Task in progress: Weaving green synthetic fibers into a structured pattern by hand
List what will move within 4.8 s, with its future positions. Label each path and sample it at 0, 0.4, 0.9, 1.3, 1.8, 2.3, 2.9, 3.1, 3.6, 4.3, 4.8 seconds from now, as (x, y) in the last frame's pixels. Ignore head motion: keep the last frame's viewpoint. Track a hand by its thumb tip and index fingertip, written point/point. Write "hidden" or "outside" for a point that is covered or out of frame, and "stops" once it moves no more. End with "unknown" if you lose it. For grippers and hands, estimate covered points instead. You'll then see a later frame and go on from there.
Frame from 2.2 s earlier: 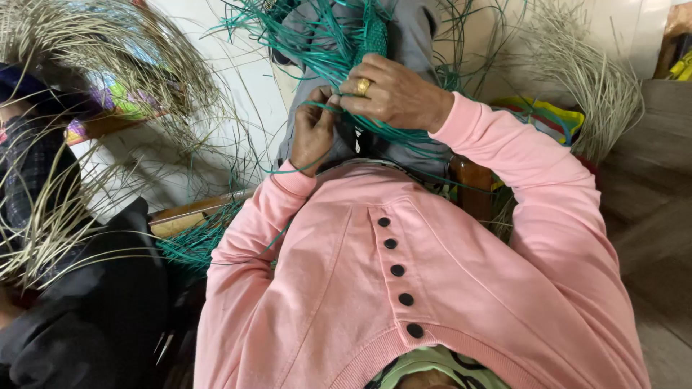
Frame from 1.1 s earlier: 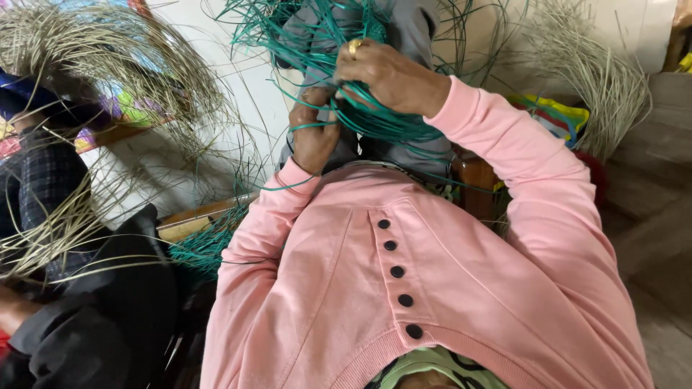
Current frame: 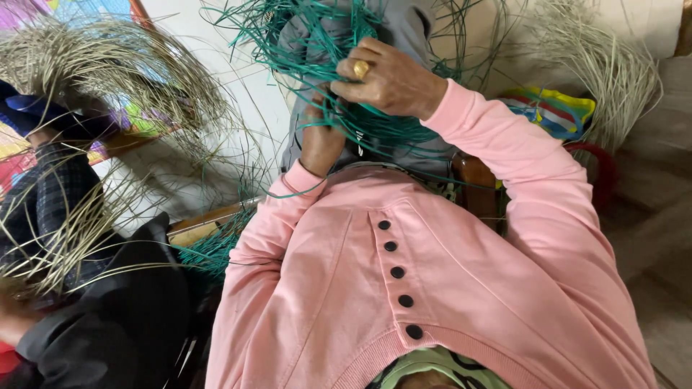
left hand: (339, 102)/(338, 88) (333, 95)/(336, 87) (338, 92)/(340, 86) (340, 101)/(344, 88) (338, 92)/(339, 88) (340, 104)/(344, 95) (344, 106)/(338, 85) (331, 109)/(336, 86) (330, 105)/(337, 92) (329, 102)/(330, 86) (329, 87)/(326, 81)
right hand: (346, 87)/(334, 82) (357, 97)/(351, 97) (362, 98)/(353, 96) (352, 89)/(342, 82) (363, 104)/(354, 99) (355, 84)/(346, 81) (349, 86)/(352, 81) (356, 92)/(350, 84) (340, 78)/(317, 71) (344, 87)/(345, 78) (334, 75)/(332, 68)

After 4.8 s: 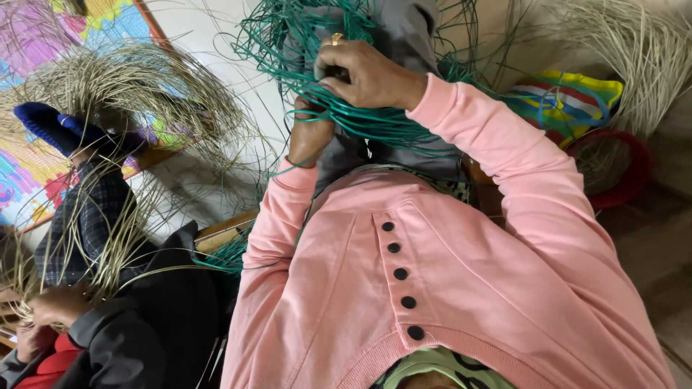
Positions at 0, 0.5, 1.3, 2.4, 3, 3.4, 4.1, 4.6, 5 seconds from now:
green woven piece with loose fiber strands: (342, 69) (351, 76) (339, 73) (345, 71) (355, 68) (358, 71) (365, 82) stops
left hand: (328, 94)/(324, 89) (337, 103)/(336, 95) (337, 90)/(331, 94) (326, 79)/(323, 77) (330, 82)/(326, 86) (340, 85)/(331, 71) (223, 48)/(218, 42) (296, 103)/(311, 117) (321, 112)/(329, 124)
right hand: (327, 85)/(324, 77) (372, 154)/(363, 145) (336, 107)/(329, 100) (619, 71)/(612, 17) unknown

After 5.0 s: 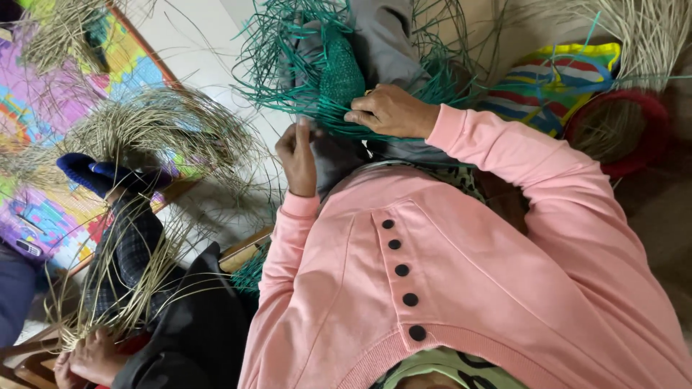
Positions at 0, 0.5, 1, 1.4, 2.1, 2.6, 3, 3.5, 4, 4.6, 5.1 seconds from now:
green woven piece with loose fiber strands: (339, 80) (344, 80) (341, 79) (339, 80) (350, 92) (352, 87) (347, 88) (346, 84) (343, 79) (336, 80) (330, 88)
left hand: (304, 117)/(315, 129) (341, 121)/(339, 111) (343, 118)/(346, 119) (342, 119)/(344, 126) (346, 112)/(334, 121) (342, 105)/(340, 110) (329, 121)/(324, 130) (325, 115)/(322, 124) (325, 119)/(325, 123) (331, 121)/(331, 127) (322, 119)/(324, 127)
right hand: (347, 114)/(369, 120) (360, 130)/(380, 126) (338, 110)/(340, 104) (345, 120)/(343, 107) (322, 184)/(333, 181) (333, 160)/(336, 157) (334, 162)/(338, 162) (289, 217)/(290, 213) (297, 132)/(314, 125) (344, 122)/(359, 123) (365, 63)/(354, 74)

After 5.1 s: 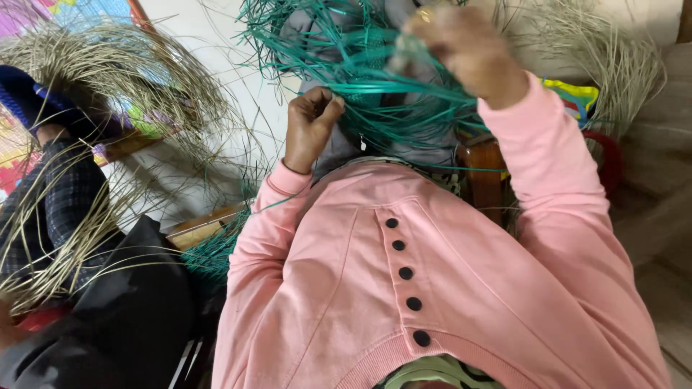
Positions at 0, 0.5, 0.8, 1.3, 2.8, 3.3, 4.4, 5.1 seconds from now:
green woven piece with loose fiber strands: (361, 71) (350, 68) stops
left hand: (337, 102)/(337, 110) (337, 103)/(340, 108) (334, 109)/(336, 106) (340, 160)/(346, 159) (334, 112)/(334, 105) (333, 101)/(332, 112) (339, 106)/(338, 103) (339, 104)/(338, 102)
right hand: (416, 54)/(400, 62) (352, 90)/(342, 81) (349, 89)/(344, 84) (351, 93)/(330, 73) (347, 94)/(332, 88) (355, 104)/(344, 106) (345, 84)/(337, 80) (344, 86)/(341, 75)

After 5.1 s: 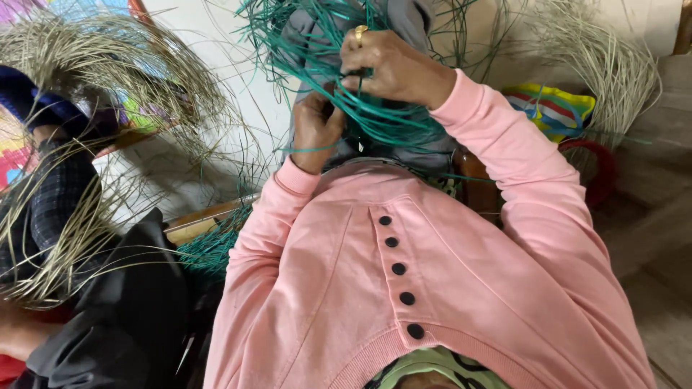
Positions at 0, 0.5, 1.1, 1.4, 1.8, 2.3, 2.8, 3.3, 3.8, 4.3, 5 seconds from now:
left hand: (342, 103)/(341, 101) (339, 97)/(336, 102) (340, 101)/(336, 105) (339, 99)/(337, 102) (340, 102)/(338, 105) (335, 101)/(334, 103) (333, 103)/(334, 104) (331, 93)/(328, 94) (324, 90)/(322, 89) (333, 85)/(332, 81) (337, 77)/(336, 70)
right hand: (349, 85)/(346, 73) (362, 100)/(362, 99) (351, 92)/(350, 86) (366, 101)/(365, 102) (349, 79)/(351, 68) (364, 105)/(358, 105) (339, 75)/(355, 74) (353, 87)/(355, 81) (368, 97)/(364, 89) (371, 137)/(351, 78) (368, 133)/(358, 109)

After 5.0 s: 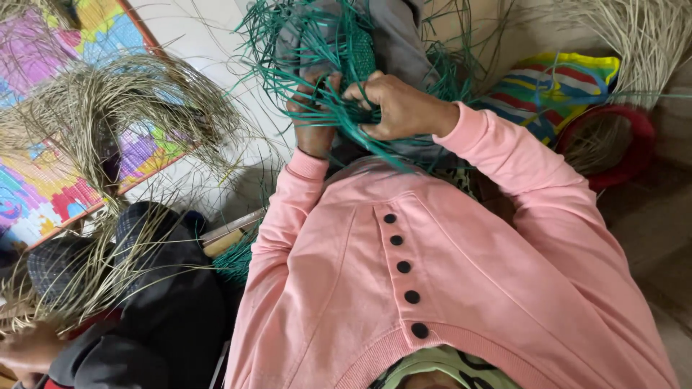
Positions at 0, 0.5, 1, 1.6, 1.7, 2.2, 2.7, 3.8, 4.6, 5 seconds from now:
green woven piece with loose fiber strands: (350, 71) (355, 75) (363, 82) (357, 81) (354, 82) (351, 80) (345, 75) (352, 68) (353, 70) (350, 64)
left hand: (325, 80)/(322, 74) (180, 7)/(179, 11) outside (130, 27)/(76, 29) (141, 8)/outside (314, 81)/(318, 80) (315, 119)/(312, 117) (343, 104)/(342, 115) (332, 114)/(332, 122) (332, 107)/(329, 116)
right hand: (363, 130)/(349, 108) (379, 122)/(376, 113) (419, 151)/(409, 142) (631, 81)/(659, 107) (620, 68)/(652, 88) (374, 104)/(381, 103) (341, 118)/(357, 116) (352, 117)/(360, 116) (364, 90)/(362, 76) (359, 90)/(333, 95)

